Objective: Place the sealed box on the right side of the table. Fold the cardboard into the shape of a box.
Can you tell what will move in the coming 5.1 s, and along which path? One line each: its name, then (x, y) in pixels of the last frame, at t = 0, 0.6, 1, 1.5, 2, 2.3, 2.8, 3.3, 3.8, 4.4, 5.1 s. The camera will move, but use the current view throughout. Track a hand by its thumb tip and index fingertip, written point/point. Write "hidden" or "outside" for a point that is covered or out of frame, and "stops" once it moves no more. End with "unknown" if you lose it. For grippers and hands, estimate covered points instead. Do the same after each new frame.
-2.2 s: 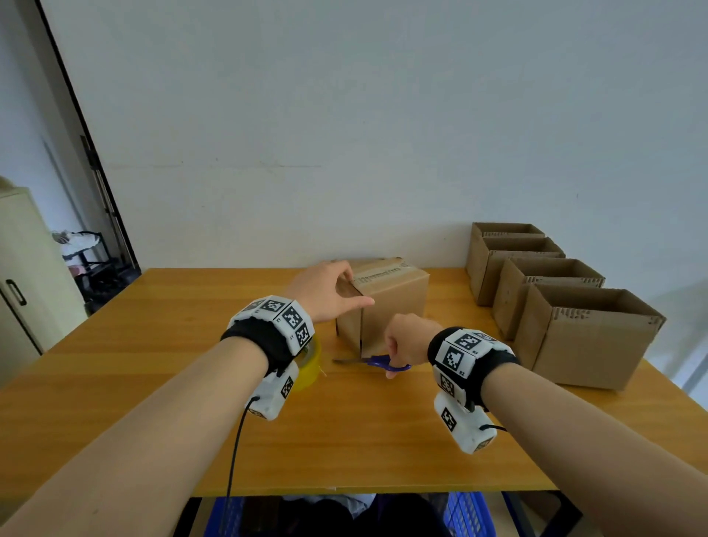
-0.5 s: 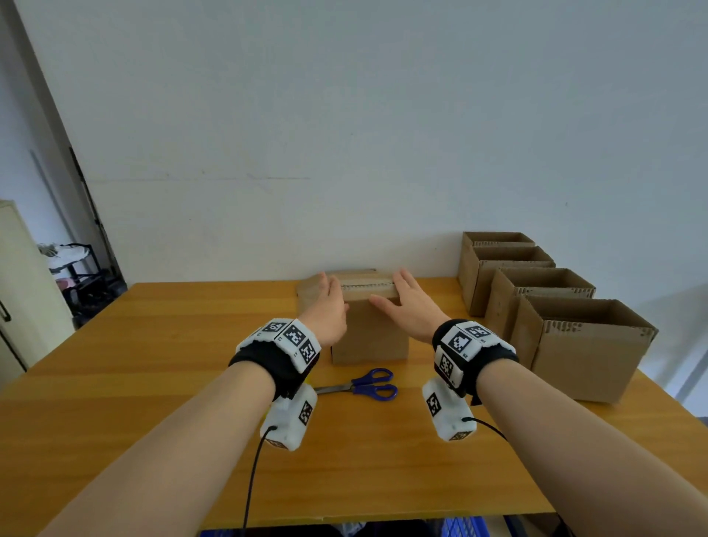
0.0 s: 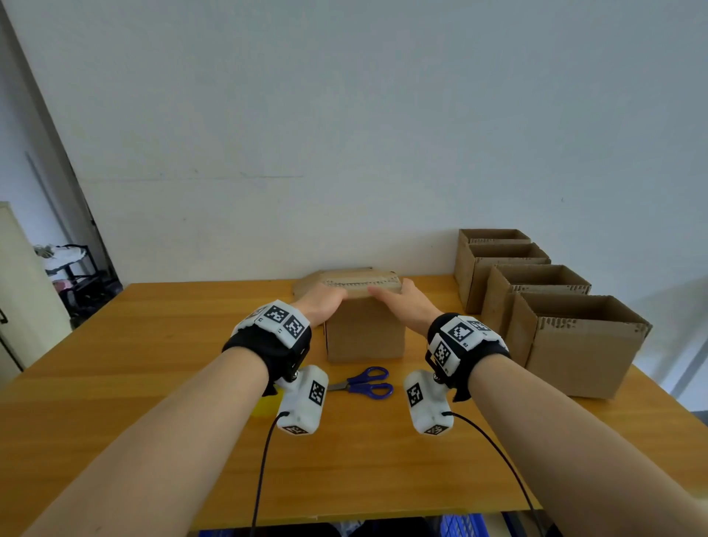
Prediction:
small brown cardboard box: (364, 318) (394, 301) (388, 287) (385, 280) (406, 249) (412, 251) (409, 268) (408, 266) (416, 259) stops
cardboard box with printed flap edges: (312, 283) (312, 283) (312, 283) (312, 283) (312, 283) (312, 283) (312, 283) (312, 283) (312, 283) (327, 285) (318, 277)
left hand: (349, 295)/(342, 299) (350, 260)/(361, 276) (351, 260)/(360, 268) (349, 247)/(352, 248) (371, 224)/(381, 227) (381, 241)/(387, 236) (379, 255)/(382, 254) (353, 253)/(355, 250) (300, 266)/(302, 266) (298, 301)/(294, 304) (295, 298)/(290, 296)
right hand: (369, 284)/(394, 283) (431, 269)/(426, 279) (439, 313)/(437, 275) (434, 257)/(429, 250) (447, 220)/(442, 214) (446, 230)/(447, 221) (437, 242)/(443, 239) (421, 235)/(428, 228) (360, 256)/(363, 250) (361, 292)/(360, 278) (350, 291)/(365, 266)

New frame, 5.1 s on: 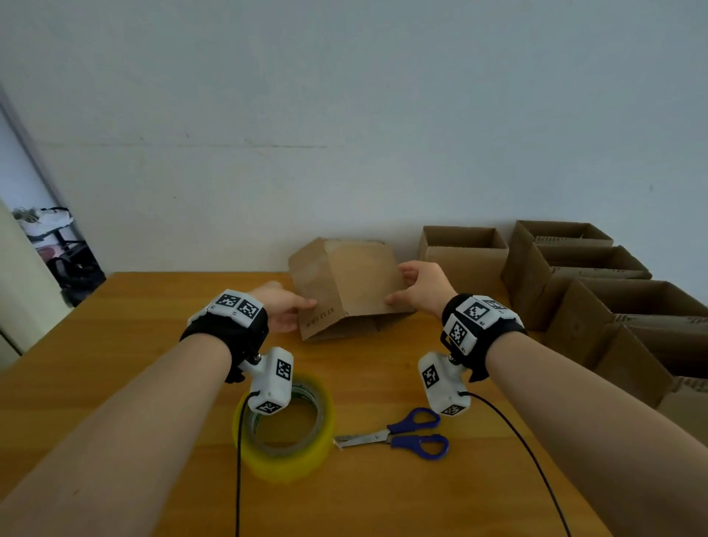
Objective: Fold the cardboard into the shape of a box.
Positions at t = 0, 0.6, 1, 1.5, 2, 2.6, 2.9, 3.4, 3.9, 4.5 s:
cardboard box with printed flap edges: (350, 288) (389, 298) (411, 317) (416, 326) (404, 338) (404, 340) (404, 340) (408, 325) (408, 315) (398, 321)
left hand: (316, 307)/(308, 302) (345, 329)/(328, 290) (360, 345)/(344, 304) (365, 340)/(355, 300) (350, 283)/(351, 292) (352, 285)/(360, 295) (357, 287)/(355, 299) (368, 288)/(354, 271) (371, 307)/(347, 269) (351, 305)/(353, 277)
right hand: (385, 299)/(400, 266) (425, 307)/(455, 276) (452, 328)/(478, 300) (451, 336)/(472, 308) (462, 332)/(451, 305) (462, 291)/(442, 311) (449, 295)/(432, 310) (457, 299)/(441, 299) (458, 297)/(449, 273) (445, 328)/(444, 273)

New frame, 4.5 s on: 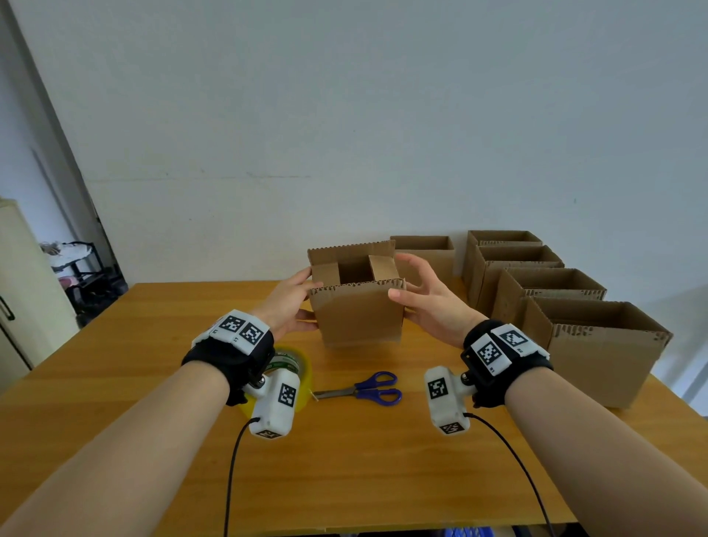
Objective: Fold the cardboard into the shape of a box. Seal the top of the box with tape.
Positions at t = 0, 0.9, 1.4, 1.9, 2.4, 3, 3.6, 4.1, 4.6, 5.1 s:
cardboard box with printed flap edges: (357, 297) (364, 304) (365, 319) (363, 322) stops
yellow tape roll: (275, 383) (275, 383) (275, 383) (275, 383) (275, 385) (273, 355) (302, 262) (320, 257) (324, 264) (338, 274)
left hand: (322, 286)/(325, 267) (333, 298)/(325, 248) (333, 291)/(339, 280) (333, 291)/(336, 288) (314, 344)/(304, 346) (291, 365)/(270, 353) (325, 294)/(306, 284) (335, 292)/(329, 284) (345, 291)/(330, 284) (352, 283)/(342, 281)
right hand: (387, 295)/(392, 260) (390, 290)/(402, 269) (391, 290)/(384, 271) (362, 290)/(353, 275) (350, 301)/(345, 281) (355, 298)/(345, 289) (362, 264)/(349, 282) (356, 278)/(358, 285) (365, 267)/(363, 274) (374, 267)/(371, 272)

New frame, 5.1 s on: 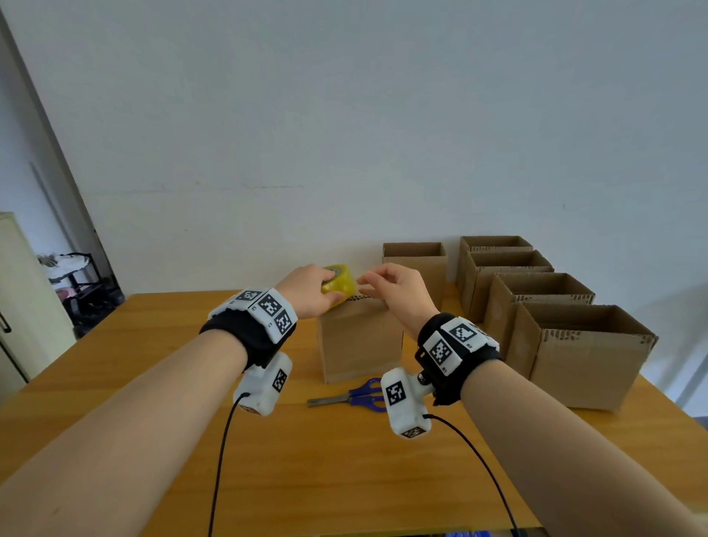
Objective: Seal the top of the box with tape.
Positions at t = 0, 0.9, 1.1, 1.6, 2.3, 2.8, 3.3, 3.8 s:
yellow tape roll: (330, 282) (326, 279) (331, 267) (336, 259) (342, 255) (343, 255) (350, 262) (357, 264)
left hand: (344, 291)/(335, 289) (309, 293)/(312, 269) (316, 274)/(318, 245) (324, 250)/(306, 219) (325, 248)/(314, 244) (318, 256)/(315, 251) (332, 248)/(318, 258) (344, 254)/(324, 254)
right hand: (365, 275)/(362, 280) (375, 275)/(373, 277) (379, 275)/(375, 278) (371, 275)/(363, 283) (376, 277)/(365, 283) (395, 271)/(393, 270) (407, 288)/(403, 290) (406, 302)/(405, 303)

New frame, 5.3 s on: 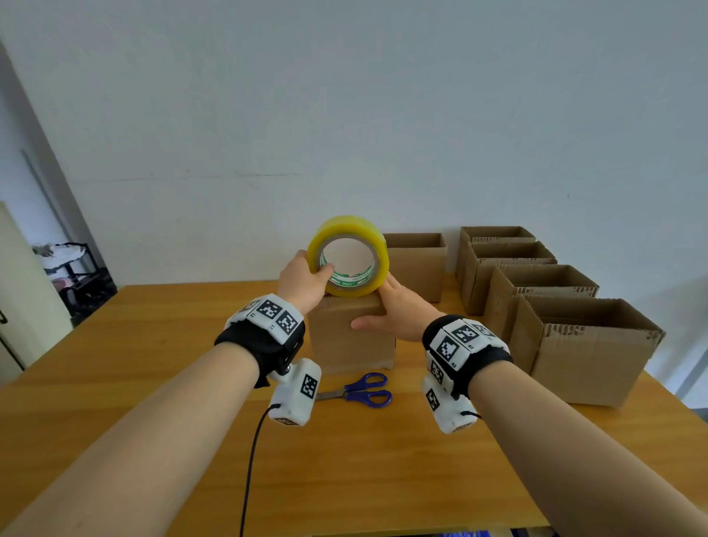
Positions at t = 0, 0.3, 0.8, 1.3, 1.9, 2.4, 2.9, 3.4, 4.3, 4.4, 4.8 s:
yellow tape roll: (348, 256) (349, 255) (312, 254) (289, 259) (287, 259) (272, 276) (274, 276) (275, 278) (263, 308) (265, 313) (273, 329)
left hand: (333, 259)/(323, 261) (327, 250)/(319, 253) (284, 244)/(280, 234) (263, 248)/(260, 240) (259, 247)/(260, 233) (248, 261)/(249, 251) (248, 263)/(250, 251) (248, 266)/(250, 253) (235, 303)/(243, 285) (236, 309)/(248, 291) (274, 317)/(267, 300)
right hand: (348, 321)/(362, 267) (351, 320)/(362, 270) (353, 321)/(368, 270) (353, 320)/(368, 263) (353, 317)/(357, 273) (354, 317)/(356, 273) (344, 320)/(361, 269) (322, 313)/(338, 271) (305, 311)/(310, 273) (305, 311)/(311, 273) (316, 313)/(315, 279)

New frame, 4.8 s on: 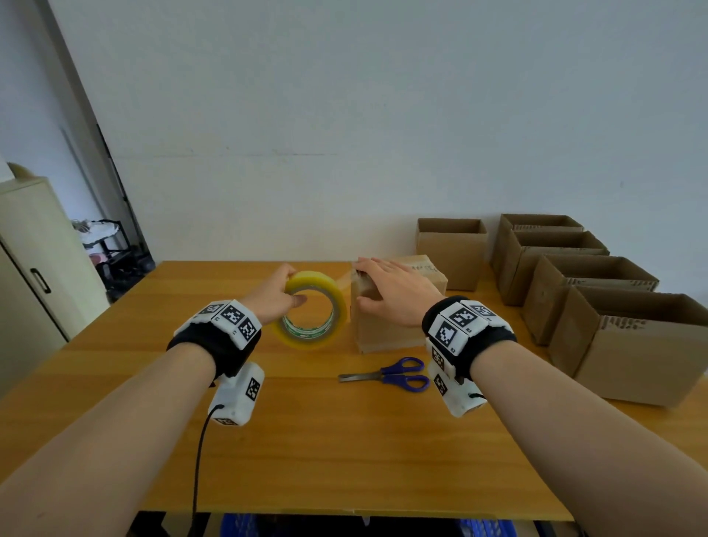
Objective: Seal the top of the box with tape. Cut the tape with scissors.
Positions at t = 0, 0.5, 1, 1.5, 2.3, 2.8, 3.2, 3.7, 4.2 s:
yellow tape roll: (310, 309) (320, 318) (321, 322) (322, 325) (321, 326) (320, 324) (318, 321) (315, 305) (322, 284)
blue-handled scissors: (389, 375) (389, 375) (389, 375) (391, 372) (391, 323) (379, 309) stops
left hand: (312, 296)/(304, 280) (340, 296)/(327, 300) (341, 293)/(338, 282) (344, 291)/(349, 275) (338, 290)/(342, 278) (338, 288)/(341, 280) (343, 288)/(338, 280) (340, 288)/(339, 273) (333, 293)/(336, 275)
right hand: (356, 294)/(355, 261) (374, 285)/(371, 263) (412, 373)/(410, 358) (415, 373)/(418, 365) (392, 324)/(399, 344) (376, 306)/(389, 331) (377, 307)/(389, 328) (383, 311)/(395, 328) (380, 316)/(388, 329)

